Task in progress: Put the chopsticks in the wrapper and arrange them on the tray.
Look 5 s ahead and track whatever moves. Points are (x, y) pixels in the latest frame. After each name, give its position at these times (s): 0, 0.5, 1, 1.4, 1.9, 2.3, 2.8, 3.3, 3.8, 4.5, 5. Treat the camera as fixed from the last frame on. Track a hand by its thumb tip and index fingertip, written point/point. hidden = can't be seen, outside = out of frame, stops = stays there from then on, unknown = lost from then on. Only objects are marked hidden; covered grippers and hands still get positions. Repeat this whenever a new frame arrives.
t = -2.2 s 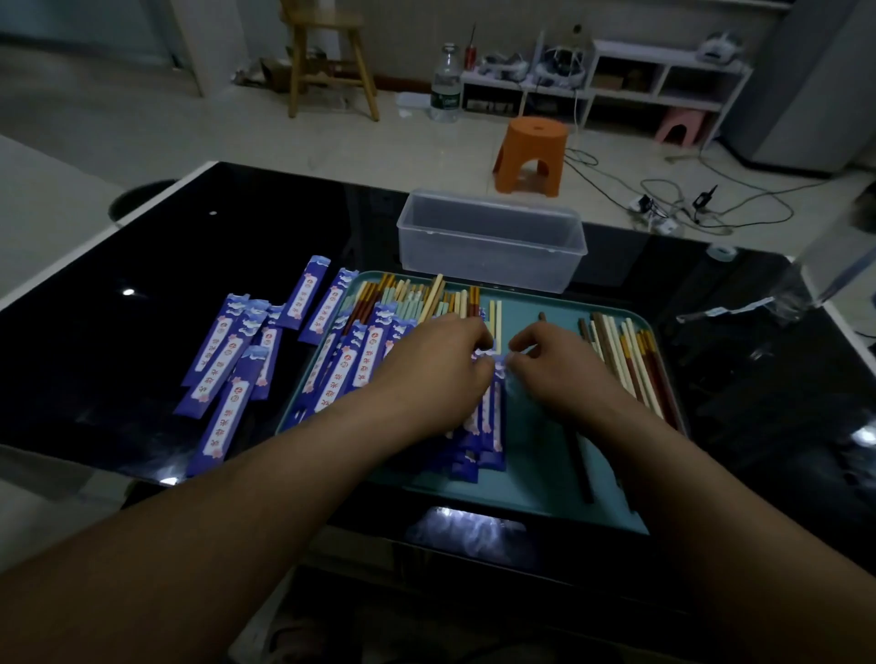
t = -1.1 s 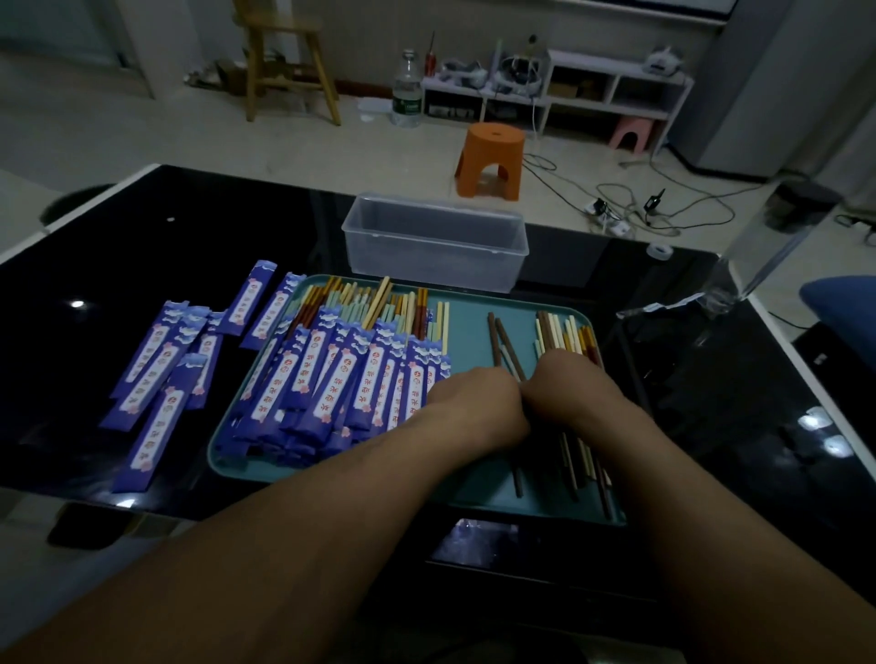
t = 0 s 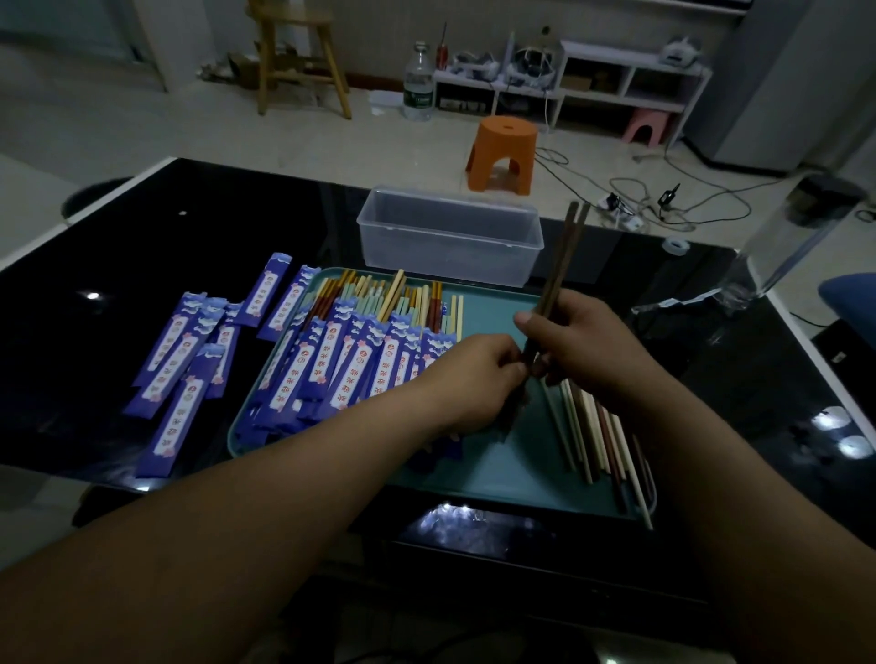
dark brown chopstick pair: (545, 312) (546, 295) (578, 294) (524, 294) (415, 308) (398, 301) (428, 293) (490, 292) (506, 283) (526, 274) (482, 326)
blue paper chopstick wrapper: (181, 413) (181, 413) (181, 413) (181, 413) (181, 413) (171, 427) (250, 296) (374, 317) (368, 384) (363, 393) (376, 407)
left hand: (523, 360)/(526, 373) (518, 368)/(521, 374) (534, 390)/(542, 382) (514, 365)/(502, 367) (246, 325)/(243, 325) (216, 396)/(175, 380) (264, 340)/(241, 341) (387, 315)/(366, 339) (406, 334)/(412, 350) (425, 360)/(417, 366) (434, 362)/(439, 383)
right hand: (520, 313)/(525, 323) (515, 319)/(527, 327) (551, 301)/(559, 310) (501, 291)/(504, 309) (404, 284)/(408, 313) (388, 280)/(391, 312) (414, 273)/(414, 305) (471, 273)/(468, 302) (491, 263)/(484, 288) (521, 246)/(505, 272) (531, 258)/(526, 259)

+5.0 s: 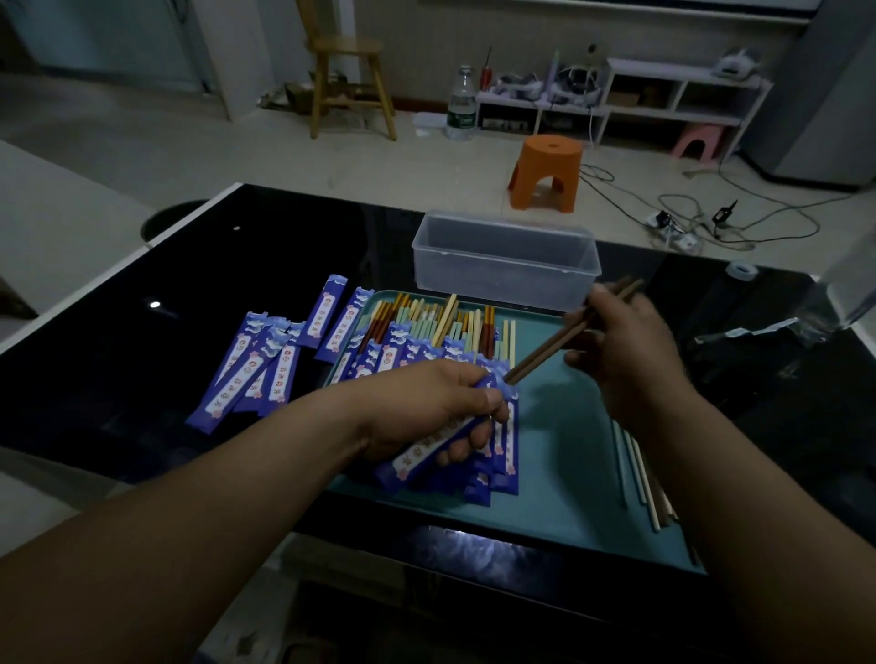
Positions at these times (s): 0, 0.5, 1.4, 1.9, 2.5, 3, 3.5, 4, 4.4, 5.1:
dark brown chopstick pair: (541, 356) (503, 369) (485, 312) (494, 337) (481, 362) stops
blue paper chopstick wrapper: (438, 438) (437, 435) (468, 395) (466, 403) (471, 433) stops
pale green chopstick pair: (623, 459) (623, 459) (623, 459) (623, 459) (623, 459) (623, 459) (628, 428) (625, 426) (625, 427) (588, 420)
left hand: (494, 393)/(499, 415) (491, 389)/(497, 412) (489, 325)/(497, 330) (469, 326)/(467, 348) (456, 333)/(463, 343) (555, 357)/(532, 378) (624, 450)/(612, 433) (622, 448)/(603, 424) (618, 451)/(601, 422) (564, 420)/(561, 410)
right hand: (595, 288)/(587, 288) (573, 305)/(556, 292) (487, 347)/(485, 368) (492, 370)/(493, 383) (479, 381)/(496, 397) (595, 362)/(591, 378) (645, 417)/(624, 422) (633, 415)/(630, 428) (627, 421)/(635, 445) (591, 427)/(606, 431)

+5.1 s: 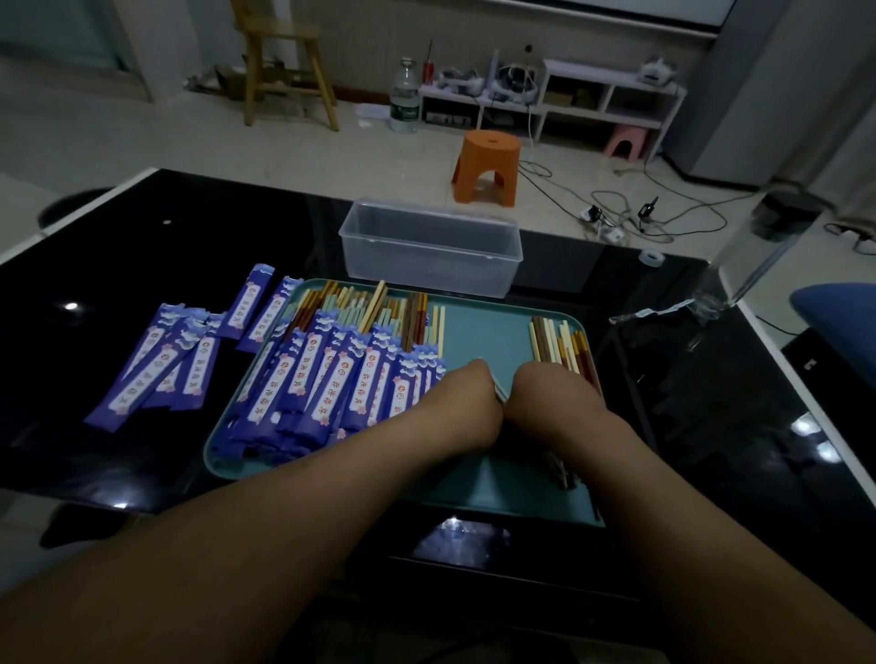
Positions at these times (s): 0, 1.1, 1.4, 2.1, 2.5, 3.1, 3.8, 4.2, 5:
pale green chopstick pair: (501, 393) (541, 343) (536, 343) (434, 322) (414, 323) (423, 323) (439, 325) (455, 312) (458, 297)
blue paper chopstick wrapper: (270, 314) (270, 314) (270, 314) (270, 314) (269, 309) (266, 290) (286, 267) (294, 275) (391, 355)
left hand: (486, 397)/(484, 388) (536, 386)/(549, 371) (519, 385)/(525, 383) (262, 310)/(258, 309) (257, 330)/(239, 324) (256, 313)/(237, 313) (286, 266)/(290, 296) (286, 279)/(303, 289) (424, 355)/(404, 346)
right hand: (511, 403)/(522, 405) (519, 328)/(523, 358) (514, 318)/(522, 355) (413, 317)/(426, 342) (399, 325)/(415, 346) (407, 326)/(416, 345) (419, 325)/(430, 349) (432, 312)/(445, 347) (426, 301)/(429, 334)

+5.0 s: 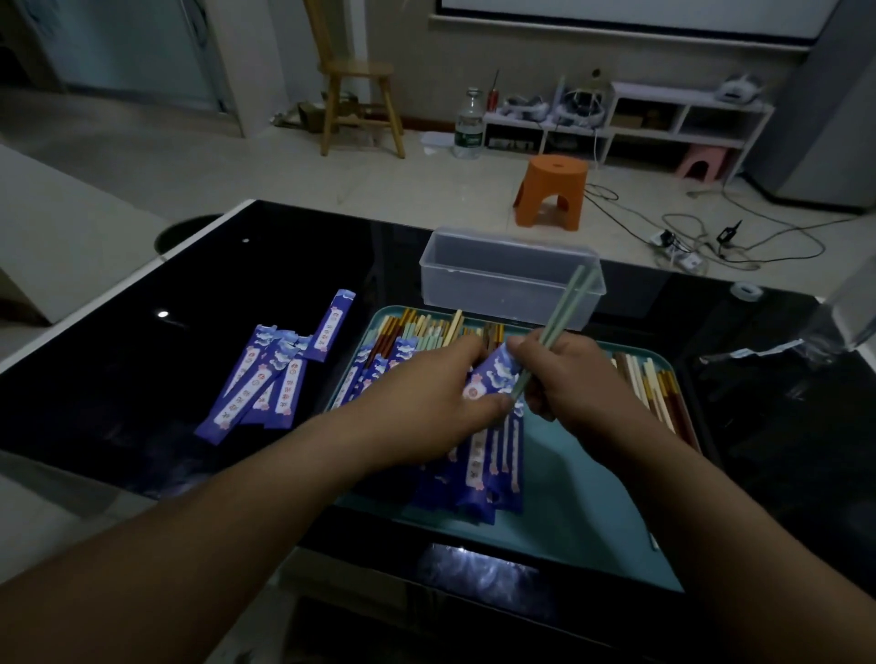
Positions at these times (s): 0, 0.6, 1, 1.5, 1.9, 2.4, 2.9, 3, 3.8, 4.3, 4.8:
pale green chopstick pair: (550, 335) (573, 325) (580, 320) (513, 369) (500, 380) (437, 324) hidden hidden hidden hidden hidden
blue paper chopstick wrapper: (476, 390) (446, 436) (447, 454) (438, 459) (442, 462) (439, 395) (414, 419) stops
blue paper chopstick wrapper: (330, 324) (330, 324) (330, 324) (330, 324) (330, 324) (330, 324) (330, 324) (330, 324) (330, 324) (349, 327) (421, 327)
left hand: (514, 394)/(495, 384) (496, 411)/(489, 420) (534, 419)/(498, 456) (512, 391)/(502, 422) (513, 388)/(504, 419) (447, 301)/(465, 339) (418, 290)/(426, 303) (425, 300)/(431, 315) (396, 319)/(388, 339) (341, 348)/(315, 332) (414, 334)/(408, 336)
right hand: (514, 338)/(517, 372) (550, 311)/(538, 347) (564, 292)/(547, 328) (544, 306)/(526, 313) (522, 327)/(487, 335) (477, 363)/(466, 384) (483, 396)/(486, 411) (477, 401)/(480, 416) (463, 358)/(464, 380) (452, 360)/(454, 386) (469, 339)/(462, 365)

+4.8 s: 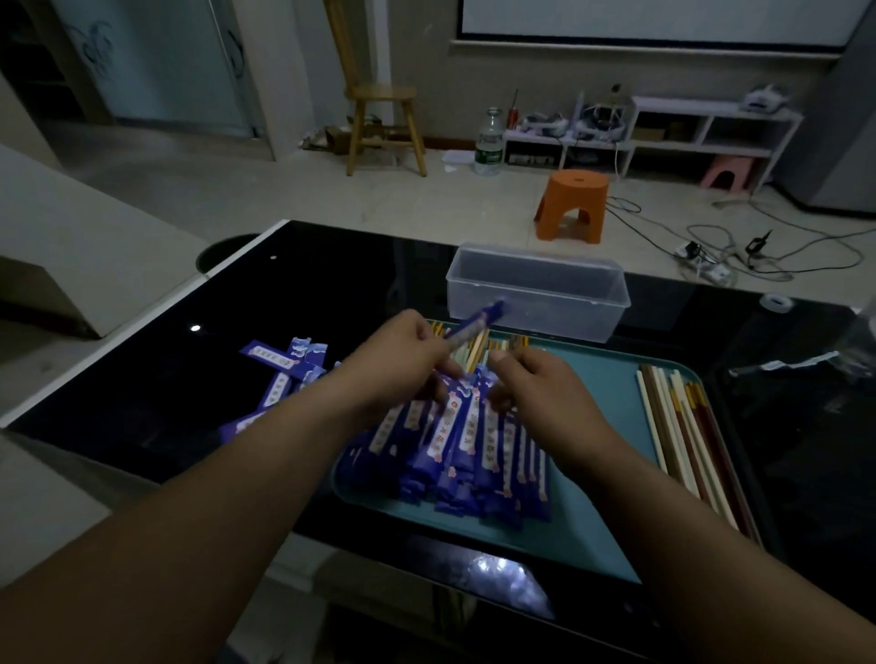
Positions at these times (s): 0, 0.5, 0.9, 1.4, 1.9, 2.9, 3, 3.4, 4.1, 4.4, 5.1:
blue paper chopstick wrapper: (452, 338) (547, 380) (602, 400) (672, 410) (657, 397) (637, 390) (637, 390) (647, 391) (667, 402) (614, 401) (584, 410)
cream chopstick pair: hidden hidden (684, 432) (684, 432) (687, 406) (690, 405) (691, 406) (679, 416) (708, 359) (689, 328) (739, 321)
left hand: (445, 345)/(439, 347) (524, 367)/(529, 404) (567, 367)/(584, 393) (658, 430)/(660, 442) (637, 415)/(648, 424) (628, 420)/(639, 429) (628, 417)/(633, 427) (636, 410)/(651, 419) (632, 373)/(654, 412) (586, 358)/(607, 400) (590, 416)/(564, 420)
right hand: (498, 350)/(490, 375) (520, 370)/(516, 387) (697, 401)/(690, 417) (691, 449)/(698, 455) (681, 440)/(685, 434) (655, 451)/(671, 451) (650, 451)/(671, 454) (660, 452)/(678, 456) (685, 351)/(678, 373) (640, 359)/(649, 364) (693, 317)/(679, 330)

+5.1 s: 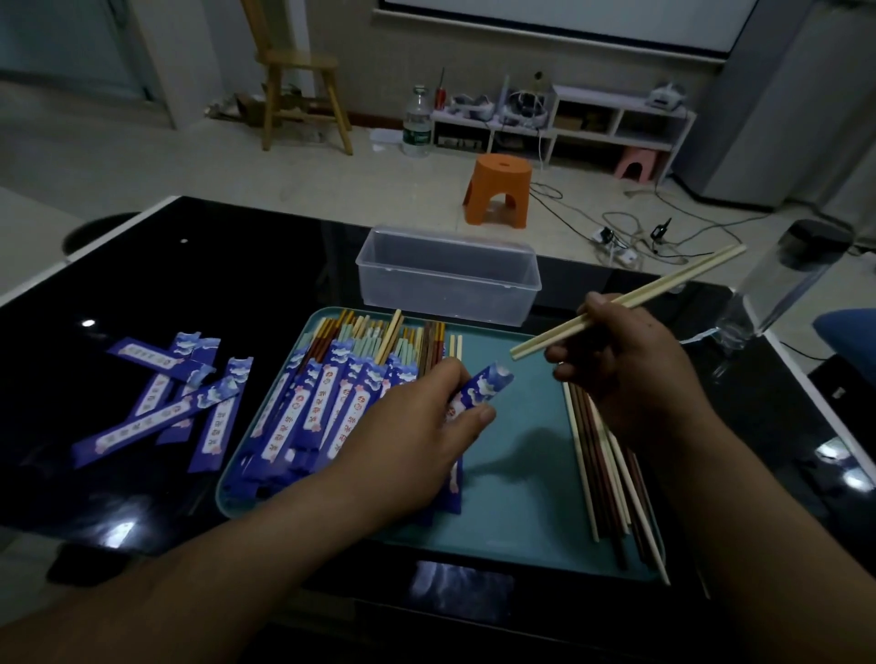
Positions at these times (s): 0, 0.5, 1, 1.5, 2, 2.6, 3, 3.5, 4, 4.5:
blue paper chopstick wrapper: (458, 408) (460, 435) (451, 463) (456, 448) (498, 443) (421, 445) stops
cream chopstick pair: (627, 303) (549, 330) (500, 388) (459, 362) (497, 380) (437, 374) stops
bunch of blue paper wrappers: (175, 401) (175, 401) (175, 401) (175, 401) (175, 401) (175, 401) (203, 408) (195, 399) (199, 385) (230, 365)
left hand: (491, 405)/(466, 410) (485, 397)/(479, 412) (483, 417)/(481, 433) (461, 389)/(479, 385) (443, 355)/(448, 344) (364, 355)/(373, 348) (219, 377)/(212, 334) (179, 355)/(186, 351) (245, 395)/(169, 362) (232, 384)/(212, 365)
right hand: (589, 299)/(578, 313) (499, 354)/(498, 366) (496, 355)/(475, 381) (503, 363)/(496, 389) (498, 409)/(495, 434) (445, 374)/(447, 385) (297, 348)/(303, 375) (305, 352)/(312, 382) (302, 348)/(306, 379) (324, 353)/(332, 386)

